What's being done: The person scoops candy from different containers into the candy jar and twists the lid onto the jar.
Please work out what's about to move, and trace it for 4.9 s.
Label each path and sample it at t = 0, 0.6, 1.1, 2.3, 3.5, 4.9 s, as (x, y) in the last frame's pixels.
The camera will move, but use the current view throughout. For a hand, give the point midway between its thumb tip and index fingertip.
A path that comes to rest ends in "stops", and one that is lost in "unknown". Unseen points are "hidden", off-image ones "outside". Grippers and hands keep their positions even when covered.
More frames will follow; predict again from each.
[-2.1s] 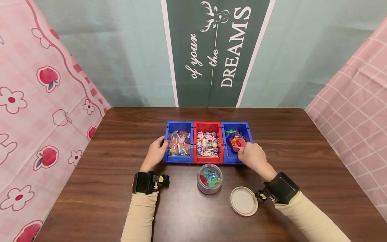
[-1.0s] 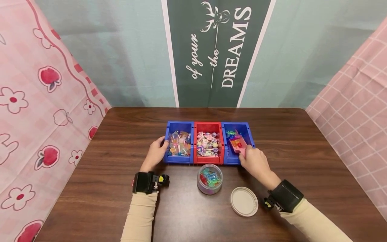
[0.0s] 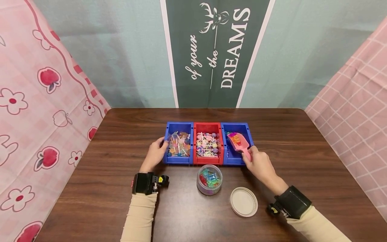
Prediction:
pink plastic scoop: (241, 143) (242, 141) (240, 143) (233, 169) (231, 170) (246, 155)
right hand: (251, 156) (253, 153) (254, 153) (249, 173) (246, 174) (260, 157)

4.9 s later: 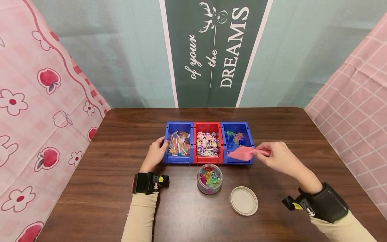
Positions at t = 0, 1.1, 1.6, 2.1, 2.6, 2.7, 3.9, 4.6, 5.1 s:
pink plastic scoop: (246, 154) (236, 149) (232, 148) (234, 149) (236, 147) (236, 147) (237, 144) (239, 143) (239, 143)
right hand: (260, 156) (245, 142) (240, 145) (246, 149) (247, 153) (246, 153) (246, 155) (247, 152) (248, 152)

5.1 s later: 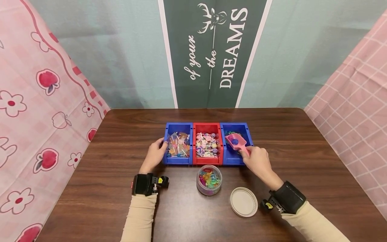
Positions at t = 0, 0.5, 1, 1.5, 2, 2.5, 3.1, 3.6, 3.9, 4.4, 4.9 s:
pink plastic scoop: (239, 143) (243, 145) (236, 161) (233, 172) (233, 175) (232, 173) (231, 172) (231, 173) (232, 176) (233, 175) (244, 159)
right hand: (247, 152) (254, 155) (252, 169) (247, 179) (247, 181) (247, 179) (244, 177) (247, 179) (248, 183) (249, 180) (258, 165)

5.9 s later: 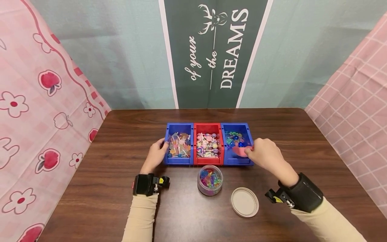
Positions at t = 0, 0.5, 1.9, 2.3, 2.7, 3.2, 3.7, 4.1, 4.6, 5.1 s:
pink plastic scoop: (242, 151) (240, 152) (239, 145) (239, 145) (238, 145) (238, 144) (239, 144) (241, 144) stops
right hand: (257, 154) (250, 152) (250, 155) (249, 156) (249, 155) (248, 155) (248, 155) (250, 152) (250, 153) (254, 155)

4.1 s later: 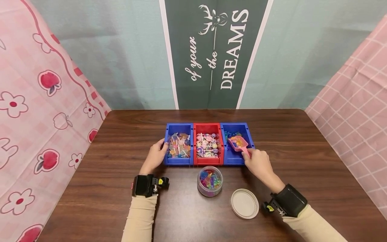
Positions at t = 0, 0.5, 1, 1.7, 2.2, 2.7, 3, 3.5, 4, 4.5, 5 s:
pink plastic scoop: (241, 145) (241, 145) (243, 147) (244, 148) (244, 151) (236, 164) (235, 172) (235, 173) (235, 171) (237, 170) (237, 173)
right hand: (250, 153) (251, 154) (255, 156) (257, 156) (260, 159) (253, 173) (251, 178) (252, 178) (252, 175) (253, 173) (254, 177)

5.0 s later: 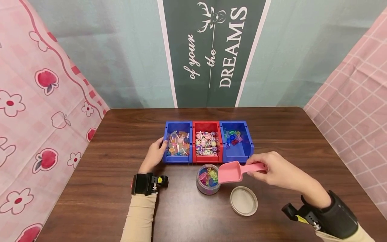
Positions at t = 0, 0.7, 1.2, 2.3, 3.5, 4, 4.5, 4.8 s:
pink plastic scoop: (236, 171) (235, 171) (244, 155) (241, 150) (235, 145) (234, 141) stops
right hand: (253, 175) (253, 175) (261, 162) (256, 155) (246, 156) (240, 153) (241, 150) (242, 150)

